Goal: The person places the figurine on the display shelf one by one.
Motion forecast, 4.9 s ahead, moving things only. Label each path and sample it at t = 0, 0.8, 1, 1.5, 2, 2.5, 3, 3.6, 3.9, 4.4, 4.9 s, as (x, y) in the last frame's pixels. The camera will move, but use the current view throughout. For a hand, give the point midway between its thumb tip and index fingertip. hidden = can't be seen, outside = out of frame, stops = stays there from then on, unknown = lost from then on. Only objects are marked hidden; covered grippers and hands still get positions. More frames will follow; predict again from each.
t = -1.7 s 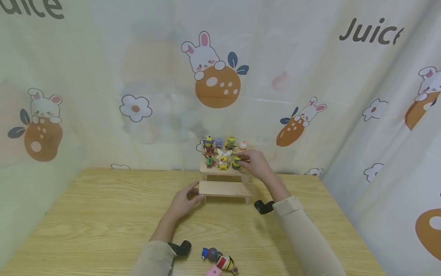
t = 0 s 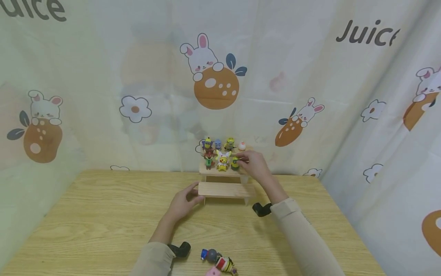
dark-hooded Kuromi figurine in blue: (209, 255) (209, 255) (209, 255) (209, 255) (207, 259) (208, 259) (211, 250) (228, 205) (232, 198) (240, 194) (242, 191)
right hand: (243, 159) (244, 163) (233, 191) (217, 242) (211, 257) (215, 260) (218, 249) (232, 203) (237, 194) (245, 192) (245, 188)

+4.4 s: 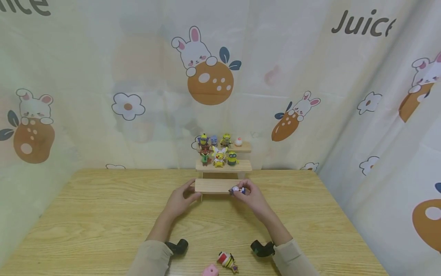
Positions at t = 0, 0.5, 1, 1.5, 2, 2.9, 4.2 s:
dark-hooded Kuromi figurine in blue: (237, 190) (239, 187) (239, 185) (243, 183) (240, 185) (246, 156) (245, 159)
right hand: (242, 188) (242, 184) (244, 182) (247, 181) (246, 180) (253, 153) (250, 154)

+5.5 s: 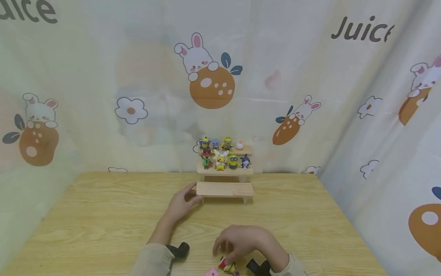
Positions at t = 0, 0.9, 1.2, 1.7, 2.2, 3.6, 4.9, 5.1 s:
minion figurine with red cape: (228, 265) (224, 241) (225, 221) (227, 213) (226, 218) (221, 221) (223, 218) (224, 218)
right hand: (226, 254) (229, 237) (229, 219) (232, 211) (233, 215) (224, 223) (228, 215) (229, 214)

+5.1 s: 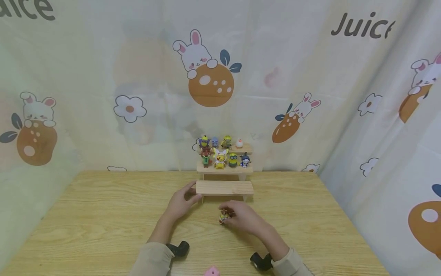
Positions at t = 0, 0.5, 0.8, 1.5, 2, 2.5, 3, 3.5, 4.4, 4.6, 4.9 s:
minion figurine with red cape: (224, 216) (225, 215) (223, 215) (210, 183) (206, 182) stops
pink pig figurine: (212, 272) (212, 272) (212, 272) (212, 272) (212, 272) (212, 272) (212, 272) (212, 272) (209, 274) (211, 271) (221, 230)
right hand: (229, 212) (230, 209) (229, 209) (217, 177) (211, 176) (209, 176) (209, 176) (218, 195) (214, 275) (217, 269) (225, 230)

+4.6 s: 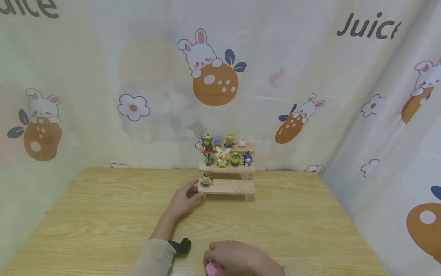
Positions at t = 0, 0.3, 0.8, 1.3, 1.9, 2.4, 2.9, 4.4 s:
pink pig figurine: (213, 268) (223, 228) (228, 213) (230, 207) (229, 211) (229, 210) (229, 211) (220, 183)
right hand: (219, 266) (227, 228) (232, 213) (233, 206) (231, 210) (232, 209) (234, 211) (224, 181)

